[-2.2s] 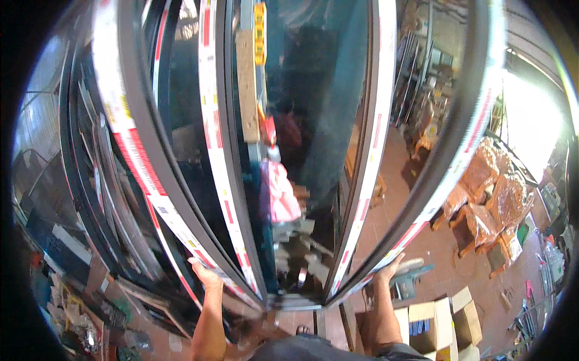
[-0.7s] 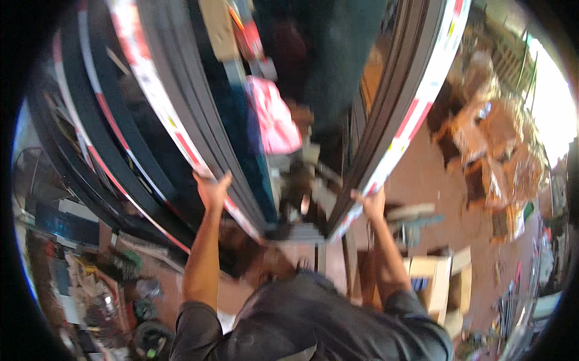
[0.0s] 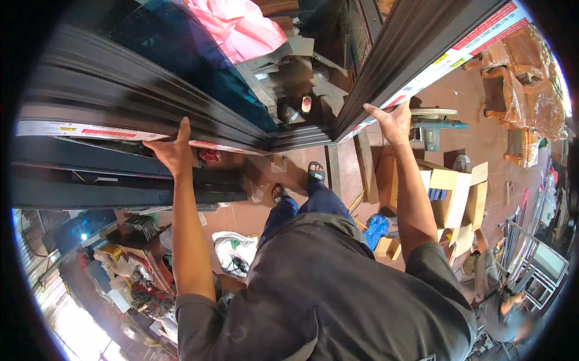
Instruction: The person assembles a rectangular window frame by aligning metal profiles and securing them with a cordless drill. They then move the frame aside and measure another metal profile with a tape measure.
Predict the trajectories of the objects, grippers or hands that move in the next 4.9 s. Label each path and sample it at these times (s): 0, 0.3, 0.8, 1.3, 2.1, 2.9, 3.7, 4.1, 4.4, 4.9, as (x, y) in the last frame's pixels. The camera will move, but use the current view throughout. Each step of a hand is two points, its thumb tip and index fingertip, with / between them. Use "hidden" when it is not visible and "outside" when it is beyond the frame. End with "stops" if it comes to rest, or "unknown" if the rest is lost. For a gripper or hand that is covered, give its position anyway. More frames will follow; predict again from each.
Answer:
large dark rectangular window frame with white and red tape: (276, 63) (268, 67) (296, 122) stops
long wooden beam: (365, 167) (365, 167) (365, 167) (365, 167) (359, 146) (365, 168) (359, 196) (361, 196) (370, 192) (377, 185)
left hand: (185, 117)/(149, 121) (195, 127)/(164, 128) (254, 256)/(252, 255) (219, 243)/(222, 243) (296, 258)/(293, 260) (304, 259)/(298, 261) (305, 259)/(301, 260) (309, 260)/(304, 260) (325, 257)/(321, 257) (334, 251)/(332, 250)
right hand: (366, 106)/(392, 88) (362, 133)/(384, 118) (346, 254)/(345, 255) (358, 244)/(359, 243) (366, 201)/(383, 196) (369, 225)/(377, 213) (365, 243)/(354, 242) (373, 234)/(362, 232) (385, 220)/(372, 220) (402, 193)/(388, 203)

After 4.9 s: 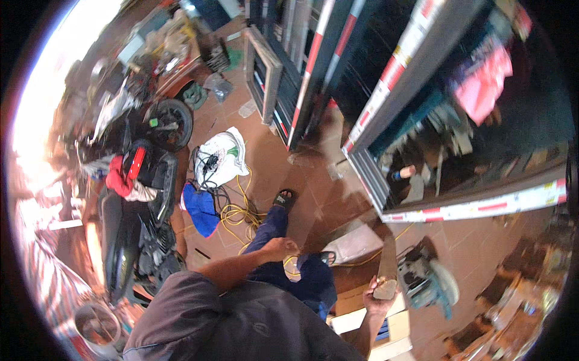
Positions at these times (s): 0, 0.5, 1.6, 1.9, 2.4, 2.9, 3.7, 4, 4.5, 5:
long wooden beam: (387, 262) (317, 233) (195, 45) (193, 31) (200, 28) (211, 49) stops
left hand: (300, 252)/(295, 251) (232, 218)/(231, 222) (178, 170)/(182, 174) (174, 143)/(177, 149) (152, 93)/(154, 96) (151, 94)/(153, 95) (171, 74)/(172, 79) (174, 62)/(175, 67) (179, 53)/(179, 58) (177, 53)/(177, 59)
right hand: (401, 285)/(385, 278) (345, 238)/(316, 239) (188, 38)/(190, 50) (187, 25)/(189, 35) (197, 25)/(198, 33) (211, 49)/(216, 53) (234, 55)/(237, 57) (227, 56)/(229, 58) (235, 71)/(236, 73) (240, 57)/(242, 59)

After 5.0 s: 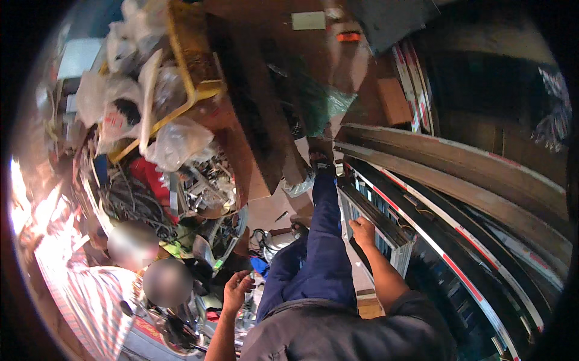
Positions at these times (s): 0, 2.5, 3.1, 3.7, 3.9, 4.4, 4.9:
left hand: (248, 277)/(249, 273) (343, 315)/(346, 311) (343, 325)/(344, 321) (331, 346)/(332, 343) (318, 345)/(318, 343) (299, 341)/(301, 339) (279, 345)/(281, 343)
right hand: (350, 220)/(353, 223) (263, 301)/(263, 298) (285, 317)/(286, 314) (275, 343)/(275, 340) (274, 344)/(274, 341) (262, 329)/(262, 327) (250, 329)/(251, 329)

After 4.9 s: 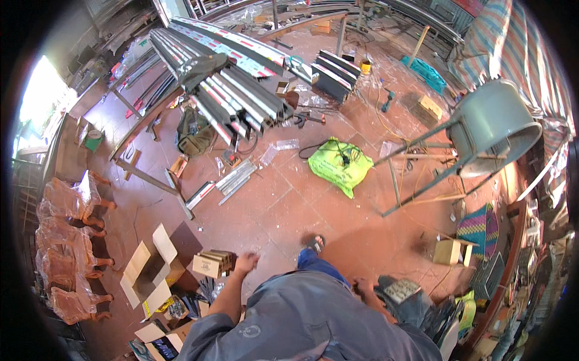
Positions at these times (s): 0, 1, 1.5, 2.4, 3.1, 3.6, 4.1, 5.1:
long mitred metal profile with white and red film: (226, 47) (226, 47) (226, 47) (229, 29) (252, 23) (269, 24) (266, 28) (262, 31)
long mitred metal profile with white and red film: hidden hidden hidden hidden (211, 66) (211, 66) (211, 66) (213, 79)
left hand: (255, 256)/(253, 259) (307, 176)/(306, 180) (344, 141)/(344, 145) (277, 67)/(255, 70) (322, 50)/(307, 50) (328, 52)/(315, 57) (313, 44)/(300, 50) (267, 84)/(258, 95)
right hand: (354, 276)/(352, 280) (392, 130)/(392, 133) (374, 74)/(376, 75) (312, 51)/(311, 55) (262, 33)/(258, 41) (278, 33)/(275, 40) (281, 37)/(280, 46) (284, 38)/(288, 46)

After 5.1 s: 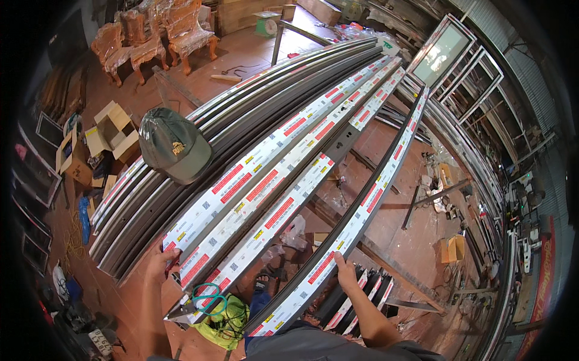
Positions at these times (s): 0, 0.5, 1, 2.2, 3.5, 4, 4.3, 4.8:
long mitred metal profile with white and red film: (371, 200) (369, 201) (398, 187) stops
long mitred metal profile with white and red film: (267, 149) (259, 151) (238, 158) (362, 214) (458, 261) (444, 258) (440, 275) (442, 260)
left hand: (178, 251)/(175, 237) (158, 259)/(145, 238) (112, 336)/(94, 326) (88, 324)/(68, 313) (487, 277)/(484, 277) (456, 271)/(452, 272) (452, 286)/(445, 290) (355, 294)/(361, 272)
right hand: (338, 253)/(335, 257) (336, 253)/(329, 257) (329, 173)/(290, 178) (457, 249)/(433, 205) outside outside outside (417, 337)/(410, 326)

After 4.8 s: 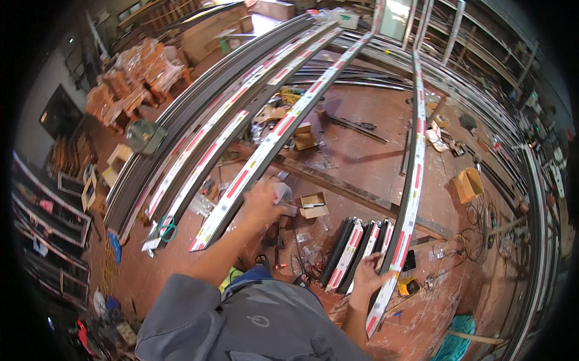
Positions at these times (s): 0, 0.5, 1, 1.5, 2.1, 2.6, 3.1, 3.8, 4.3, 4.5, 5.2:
long mitred metal profile with white and red film: (267, 149) (252, 144) (181, 187) stops
long mitred metal profile with white and red film: (414, 176) (404, 163) (364, 162) (345, 176) (342, 194) (337, 214) (400, 224) (409, 246) (358, 186) (352, 180) (359, 175)
black hammer with orange-tipped handle: (277, 248) (277, 248) (277, 248) (277, 248) (277, 248) (277, 248) (277, 248) (280, 261) (257, 286) (246, 279) (321, 195)
left hand: (282, 212)/(274, 185) (231, 236)/(214, 213) (195, 226)/(177, 210) (172, 236)/(168, 224) (172, 235)/(158, 220) (237, 331)/(233, 330) (272, 289)/(270, 289) (287, 282)/(284, 277) (255, 294)/(250, 290) (248, 284)/(243, 280) (320, 203)/(318, 196)
right hand: (398, 270)/(382, 256) (375, 276)/(397, 261) (327, 257)/(355, 248) (310, 257)/(336, 250) (305, 256)/(331, 251) (312, 258)/(329, 252) (367, 292)/(388, 288) (354, 299)/(384, 296) (304, 277)/(330, 264) (296, 267)/(324, 255) (306, 268)/(325, 253)

